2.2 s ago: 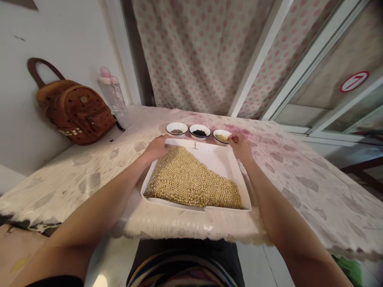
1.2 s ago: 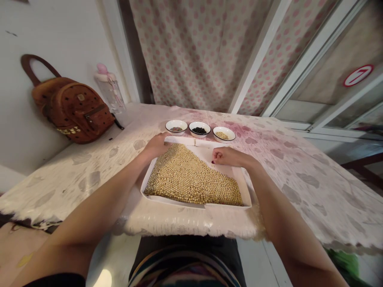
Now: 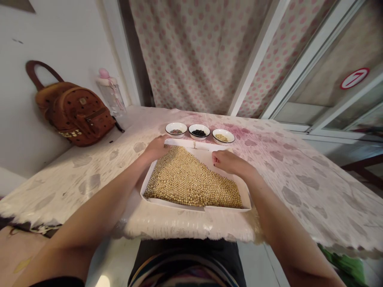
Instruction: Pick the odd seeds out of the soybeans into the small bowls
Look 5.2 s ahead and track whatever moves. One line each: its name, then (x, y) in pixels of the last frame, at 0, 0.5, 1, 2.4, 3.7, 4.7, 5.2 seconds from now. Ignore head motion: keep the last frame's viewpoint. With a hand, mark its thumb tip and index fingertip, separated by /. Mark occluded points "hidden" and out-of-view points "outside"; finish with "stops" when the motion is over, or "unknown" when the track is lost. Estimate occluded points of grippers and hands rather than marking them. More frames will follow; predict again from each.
small yellowish seed: (214, 164) (230, 138) hidden hidden hidden hidden hidden
small yellowish seed: hidden hidden hidden hidden hidden (208, 159) (231, 139)
right hand: (219, 164)/(218, 165) (231, 139)/(231, 138) (210, 158)/(212, 157) (209, 163)/(207, 164) (206, 163)/(207, 163) (212, 159)/(211, 160) (232, 138)/(233, 137)

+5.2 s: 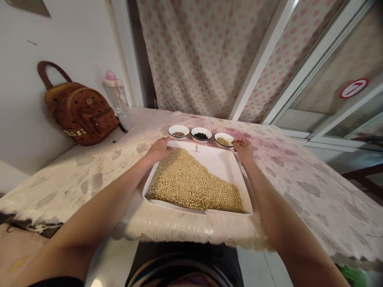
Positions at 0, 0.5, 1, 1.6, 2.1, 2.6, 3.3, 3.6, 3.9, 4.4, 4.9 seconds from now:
small yellowish seed: hidden hidden hidden (207, 164) (224, 144) (231, 141) hidden hidden hidden hidden hidden
small yellowish seed: hidden hidden hidden hidden hidden hidden hidden hidden hidden (212, 162) (232, 142)
right hand: (234, 142)/(235, 141) (211, 159)/(212, 159) (206, 165)/(207, 164) (210, 164)/(209, 165) (225, 146)/(223, 145) (231, 143)/(230, 142) (208, 165)/(208, 165) (209, 166)/(208, 167) (213, 166)/(212, 167) (216, 160)/(215, 161) (233, 142)/(233, 141)

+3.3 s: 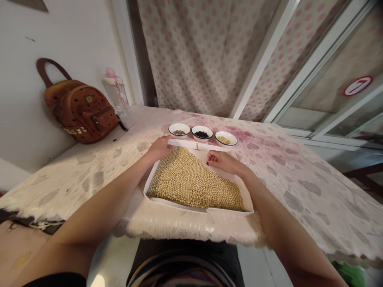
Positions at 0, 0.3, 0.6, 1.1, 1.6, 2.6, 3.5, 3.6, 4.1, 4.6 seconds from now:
small yellowish seed: hidden hidden hidden (213, 161) (233, 141) hidden hidden hidden hidden hidden
left hand: (173, 146)/(175, 140) (173, 146)/(176, 140) (173, 146)/(175, 140) (173, 146)/(175, 140) (173, 146)/(175, 140) (173, 146)/(175, 140) (173, 146)/(175, 140) (173, 146)/(175, 140) (177, 146)/(179, 137) (185, 156)/(194, 154)
right hand: (209, 163)/(209, 164) (210, 165)/(209, 165) (214, 165)/(213, 166) (217, 158)/(216, 160) (234, 140)/(234, 140) (211, 165)/(211, 164) (234, 144)/(232, 142) (235, 144)/(233, 141) (240, 141)/(239, 137) (212, 159)/(204, 157)

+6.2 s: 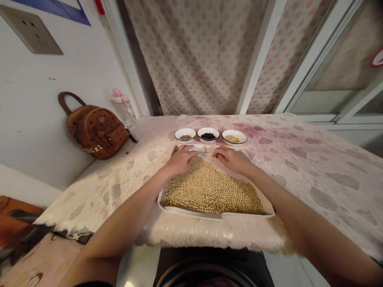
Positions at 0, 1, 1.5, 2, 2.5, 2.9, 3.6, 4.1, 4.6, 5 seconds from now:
small yellowish seed: hidden (217, 161) (242, 137) hidden hidden hidden hidden hidden hidden hidden
small yellowish seed: hidden hidden hidden hidden hidden hidden (228, 143) (243, 138) hidden hidden
right hand: (219, 156)/(212, 159) (220, 160)/(219, 160) (244, 139)/(243, 139) (226, 150)/(226, 151) (217, 166)/(218, 167) (218, 165)/(217, 165) (232, 148)/(229, 147) (245, 140)/(244, 138) (218, 163)/(219, 163) (220, 166)/(220, 166)

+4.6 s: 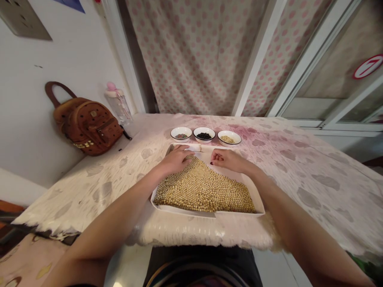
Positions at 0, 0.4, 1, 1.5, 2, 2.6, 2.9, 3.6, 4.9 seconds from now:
small yellowish seed: hidden hidden (212, 164) (236, 140) hidden hidden hidden hidden hidden
right hand: (213, 163)/(214, 162) (215, 166)/(215, 166) (215, 163)/(214, 164) (237, 142)/(236, 140) (233, 142)/(232, 142) (216, 170)/(217, 169) (216, 169)/(216, 167) (215, 164)/(211, 166) (238, 142)/(235, 141)

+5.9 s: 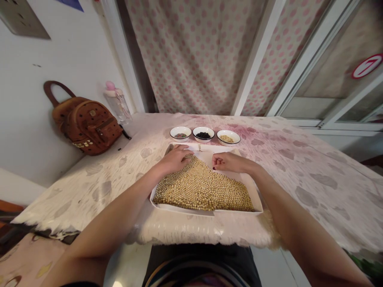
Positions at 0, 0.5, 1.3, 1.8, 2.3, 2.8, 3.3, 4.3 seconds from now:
right hand: (215, 168)/(216, 168) (217, 169)/(217, 168) (225, 171)/(229, 169) (219, 168)/(224, 167) (215, 161)/(215, 161) (217, 157)/(215, 158) (222, 163)/(221, 162) (223, 162)/(222, 161)

